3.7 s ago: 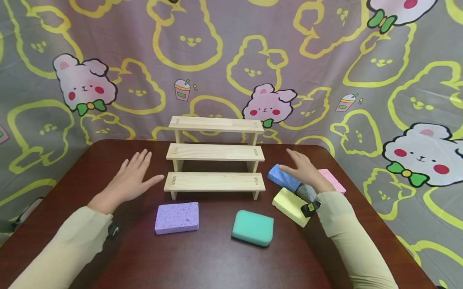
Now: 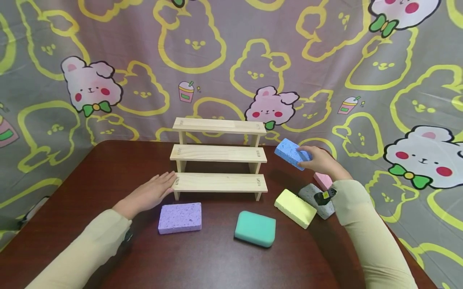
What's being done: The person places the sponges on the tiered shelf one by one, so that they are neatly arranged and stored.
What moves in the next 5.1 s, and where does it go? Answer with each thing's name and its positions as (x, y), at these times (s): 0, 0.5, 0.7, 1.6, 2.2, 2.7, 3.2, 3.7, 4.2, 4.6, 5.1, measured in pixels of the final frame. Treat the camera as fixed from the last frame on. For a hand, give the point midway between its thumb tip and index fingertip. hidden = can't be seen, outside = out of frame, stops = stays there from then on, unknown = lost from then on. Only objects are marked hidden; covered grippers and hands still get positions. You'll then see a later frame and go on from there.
blue sponge: (292, 154) (290, 142) (288, 138) (256, 126) (236, 120) (220, 119) (208, 121) (204, 122) stops
right hand: (298, 157) (296, 145) (293, 140) (262, 128) (242, 122) (225, 121) (213, 123) (209, 125) (206, 122) stops

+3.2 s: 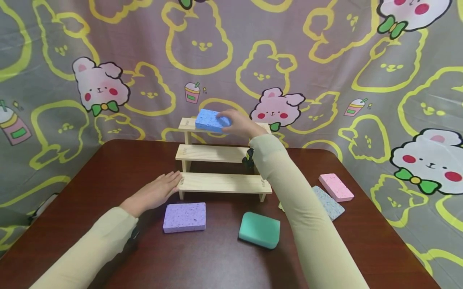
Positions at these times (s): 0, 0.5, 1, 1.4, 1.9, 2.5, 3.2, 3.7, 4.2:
right hand: (218, 124) (214, 125) (212, 123) (211, 123) (211, 124) (216, 115) (244, 112) (268, 118) (290, 126)

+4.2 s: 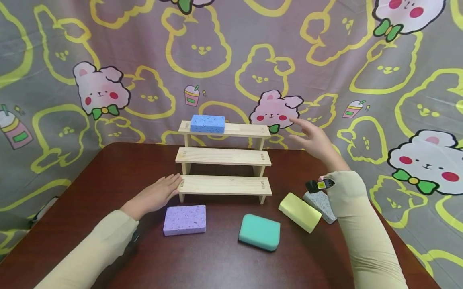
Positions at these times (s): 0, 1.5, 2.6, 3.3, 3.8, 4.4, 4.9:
pink sponge: (336, 188) (336, 188) (335, 189) (336, 189) (333, 180) (320, 164) (304, 152)
right hand: (289, 128) (335, 183) (336, 195) (340, 194) (337, 185) (324, 169) (310, 157)

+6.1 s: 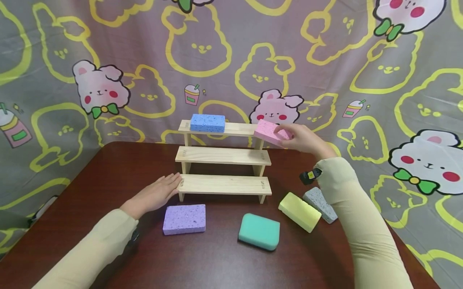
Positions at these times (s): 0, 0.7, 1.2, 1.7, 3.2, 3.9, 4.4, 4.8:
pink sponge: (273, 133) (257, 127) (246, 127) stops
right hand: (278, 138) (262, 132) (250, 132) (248, 131) (247, 129) (257, 124) (267, 122) (283, 134)

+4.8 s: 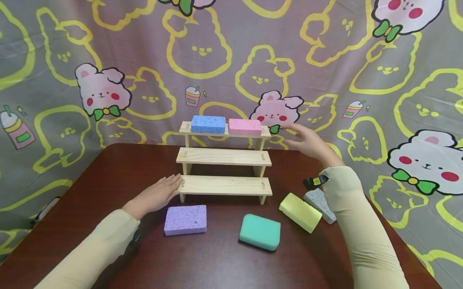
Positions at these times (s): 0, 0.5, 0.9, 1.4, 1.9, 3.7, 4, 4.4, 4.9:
gray sponge: (321, 206) (321, 206) (321, 206) (321, 206) (324, 205) (319, 191) (317, 184) (313, 175) (308, 166)
right hand: (282, 135) (297, 150) (305, 164) (313, 184) (318, 200) (322, 193) (321, 185) (318, 175) (313, 167)

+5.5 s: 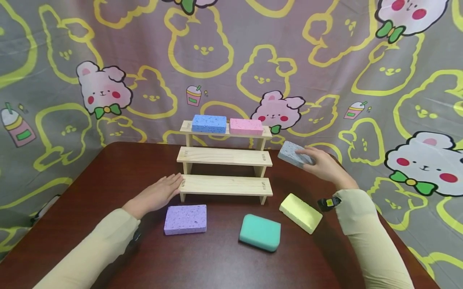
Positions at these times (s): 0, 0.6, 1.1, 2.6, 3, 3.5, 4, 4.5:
gray sponge: (297, 156) (282, 151) (269, 149) (226, 153) (216, 152) (208, 151) stops
right hand: (301, 159) (285, 154) (273, 153) (230, 156) (220, 154) (211, 154) stops

